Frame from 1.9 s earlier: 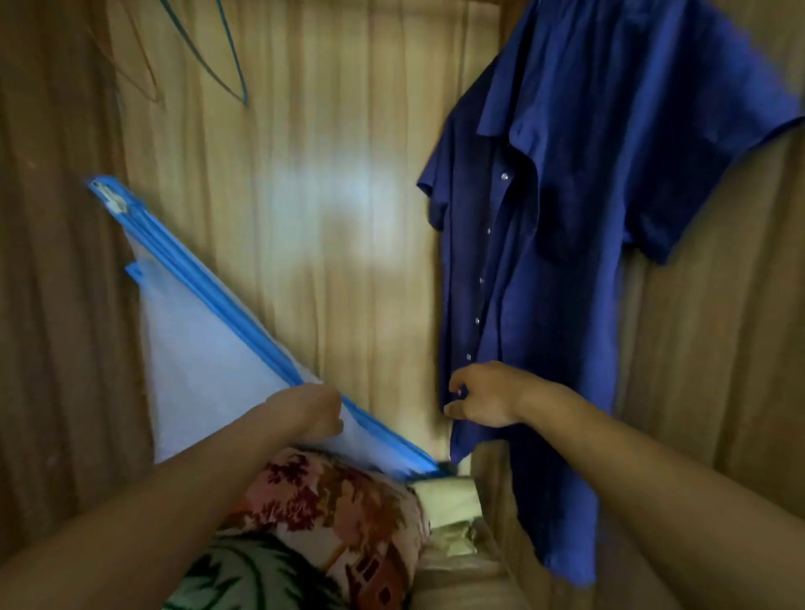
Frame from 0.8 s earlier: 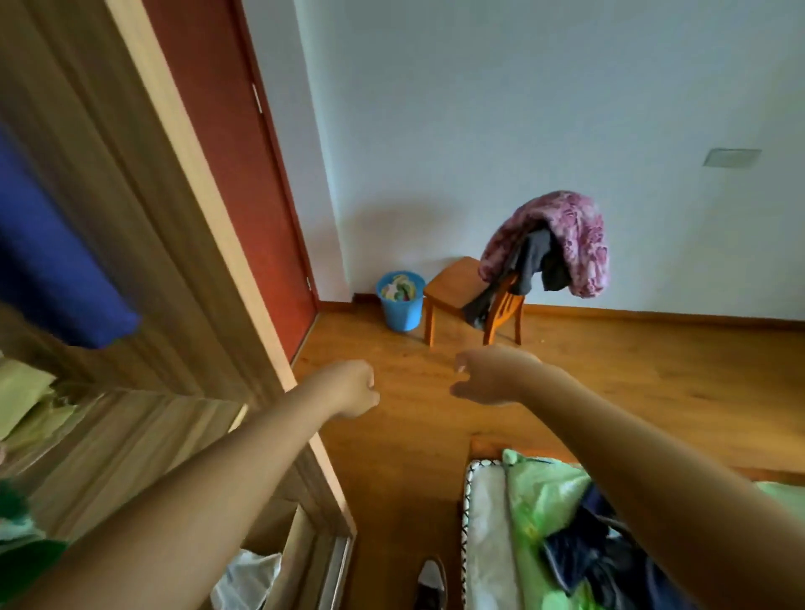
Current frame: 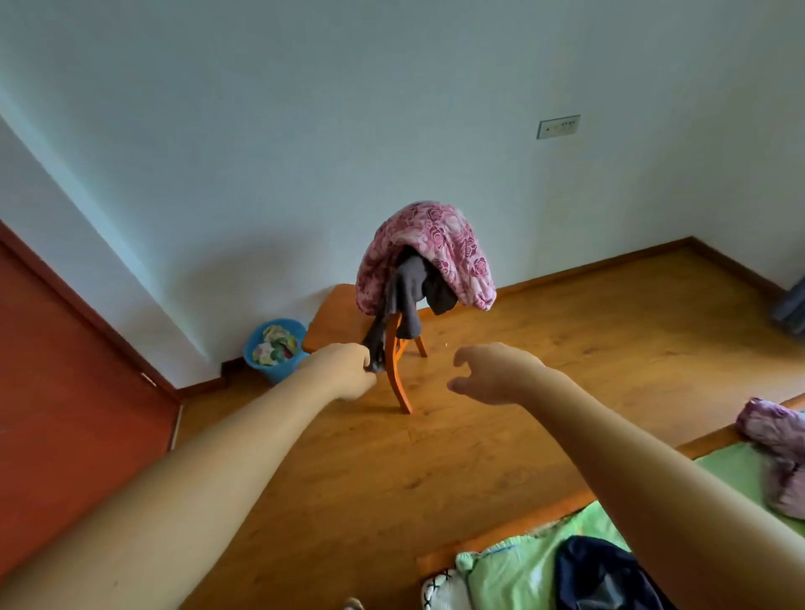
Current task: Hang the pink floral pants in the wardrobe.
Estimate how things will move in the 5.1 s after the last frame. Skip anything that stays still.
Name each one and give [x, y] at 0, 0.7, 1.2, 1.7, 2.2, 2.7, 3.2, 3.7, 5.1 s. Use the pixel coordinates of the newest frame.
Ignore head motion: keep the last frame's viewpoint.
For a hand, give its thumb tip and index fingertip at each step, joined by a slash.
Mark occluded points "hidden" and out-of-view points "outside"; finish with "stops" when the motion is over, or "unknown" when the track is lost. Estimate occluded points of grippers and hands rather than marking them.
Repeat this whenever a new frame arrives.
pink floral pants: [428, 245] [428, 245] [433, 242] [427, 276] [434, 276] [427, 243] [406, 225] [406, 228] [377, 221]
left hand: [376, 372]/[369, 364] [374, 256]/[377, 253] [436, 225]/[442, 220] [471, 245]/[483, 222] [468, 221]/[475, 215] [432, 190]/[432, 169] [380, 143]/[392, 115] [399, 150]/[418, 128] [327, 133]/[335, 129]
right hand: [447, 383]/[453, 361] [421, 272]/[436, 269] [468, 255]/[480, 258] [501, 272]/[502, 280] [502, 246]/[499, 267] [465, 157]/[471, 178] [410, 136]/[417, 118] [407, 130]/[412, 116] [406, 131]/[399, 130]

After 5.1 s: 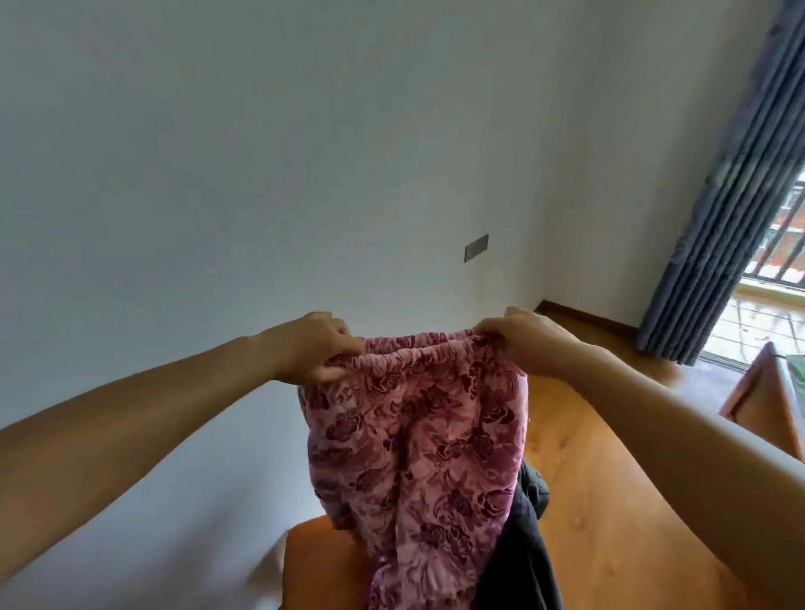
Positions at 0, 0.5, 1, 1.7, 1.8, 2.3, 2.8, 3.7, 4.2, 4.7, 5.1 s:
pink floral pants: [418, 459] [419, 464] [576, 355] hidden hidden hidden hidden hidden hidden hidden hidden
left hand: [347, 372]/[354, 358] [366, 350]/[350, 338] [539, 71]/[525, 54] unknown
right hand: [497, 338]/[473, 334] [572, 379]/[565, 385] outside unknown

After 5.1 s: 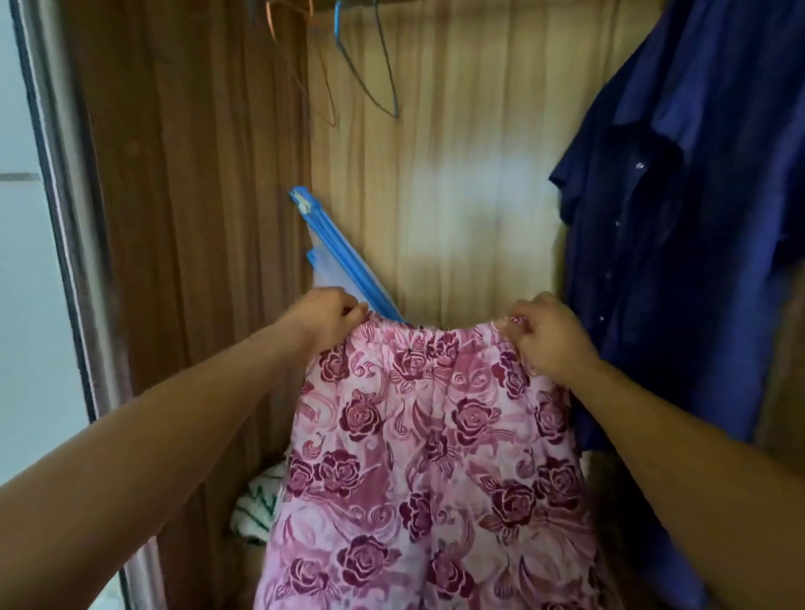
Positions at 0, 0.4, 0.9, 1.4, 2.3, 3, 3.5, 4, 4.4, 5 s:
pink floral pants: [430, 472] [413, 360] [404, 278] [396, 434] [414, 364] stops
blue wire hanger: [369, 53] [369, 53] [369, 53] [369, 53] [369, 53] [368, 43] [377, 5] [399, 106] [443, 262] [355, 338]
left hand: [364, 304]/[351, 324] [368, 234]/[356, 248] [345, 177]/[328, 191] [364, 382]/[352, 372] [360, 259]/[352, 240] outside/[357, 9] outside [403, 114]/[415, 119] [460, 293]/[446, 244] [386, 288]/[384, 296]
right hand: [500, 322]/[502, 328] [507, 252]/[514, 254] [470, 181]/[483, 195] [434, 377]/[432, 376] [426, 254]/[423, 238] [431, 112]/[431, 105] [463, 141]/[462, 137] [443, 78]/[451, 83] [453, 223]/[442, 212] [414, 304]/[423, 296]

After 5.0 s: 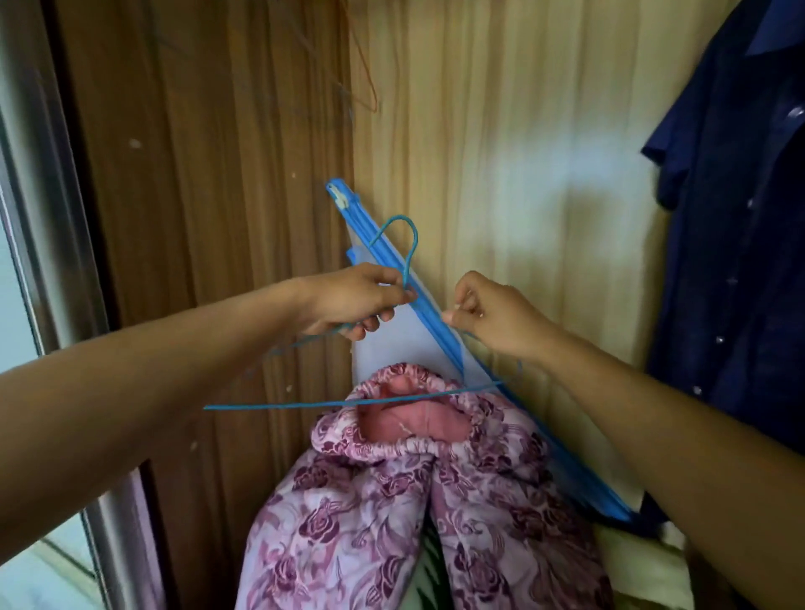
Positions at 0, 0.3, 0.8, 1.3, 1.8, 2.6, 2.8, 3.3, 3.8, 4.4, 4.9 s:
pink floral pants: [425, 503] [425, 503] [424, 482] [417, 473] [417, 486] [430, 476] [434, 454] [436, 392] [552, 308] outside outside
blue wire hanger: [384, 352] [342, 366] [374, 365] [402, 359] [442, 333] [450, 331] [427, 301] [442, 244] [547, 111] outside outside
left hand: [410, 298]/[408, 308] [364, 319]/[355, 333] [385, 322]/[376, 337] [399, 317]/[393, 331] [390, 421]/[409, 381] [406, 337]/[390, 333] [377, 302]/[367, 301] [388, 243]/[382, 247] [453, 165]/[459, 151] outside outside
right hand: [447, 317]/[459, 308] [470, 399]/[485, 407] [471, 345]/[472, 355] [434, 358]/[451, 321] [486, 339]/[491, 333] [501, 332]/[510, 326] [545, 344]/[550, 319] [538, 267]/[557, 265] [777, 32]/outside outside outside

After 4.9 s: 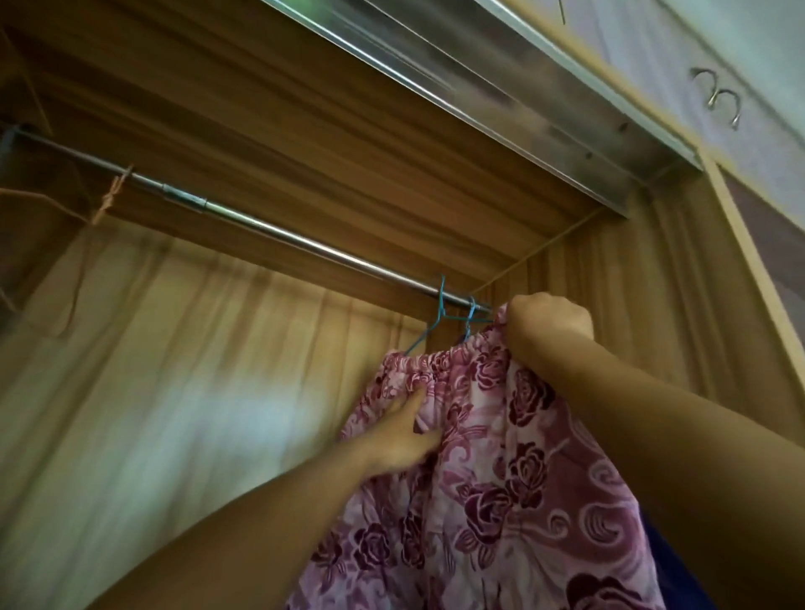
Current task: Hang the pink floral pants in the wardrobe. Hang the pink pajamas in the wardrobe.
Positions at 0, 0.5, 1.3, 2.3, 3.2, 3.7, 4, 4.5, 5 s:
pink floral pants: [478, 484] [439, 523] outside outside hidden hidden hidden hidden hidden
blue wire hanger: [441, 330] [432, 347] [416, 351] hidden hidden hidden hidden hidden hidden
left hand: [445, 429]/[422, 379] [419, 464]/[401, 417] outside unknown
right hand: [514, 316]/[510, 316] [481, 358]/[494, 368] outside unknown

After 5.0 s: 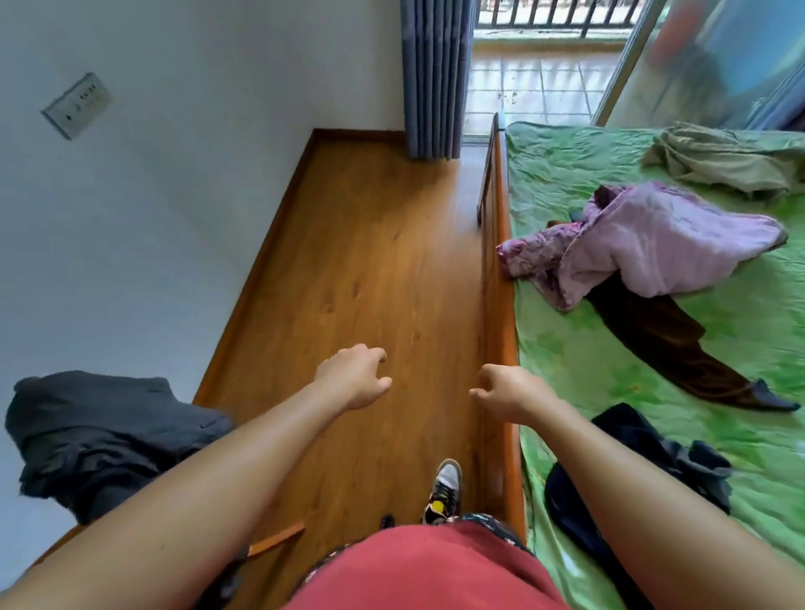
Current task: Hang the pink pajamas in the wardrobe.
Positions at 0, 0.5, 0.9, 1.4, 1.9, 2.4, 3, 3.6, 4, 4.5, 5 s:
pink quilted pajama top: [654, 245] [654, 245] [654, 245] [654, 245] [660, 184] [675, 149] [678, 105] [784, 78] [759, 146] [654, 227] [654, 253]
left hand: [392, 375]/[385, 351] [448, 249]/[446, 239] [479, 188]/[482, 189] [563, 174]/[568, 175] [586, 183]/[590, 187] [617, 162]/[638, 177] [765, 54]/[760, 79] outside [751, 79]/[736, 100] [617, 192]/[630, 199] [708, 242]/[748, 262]
right hand: [468, 385]/[481, 376] [517, 271]/[530, 275] [541, 221]/[556, 228] [597, 205]/[607, 209] [591, 220]/[596, 219] [686, 155]/[686, 148] [662, 156]/[689, 153] outside outside [620, 272]/[634, 276] [684, 288]/[715, 307]

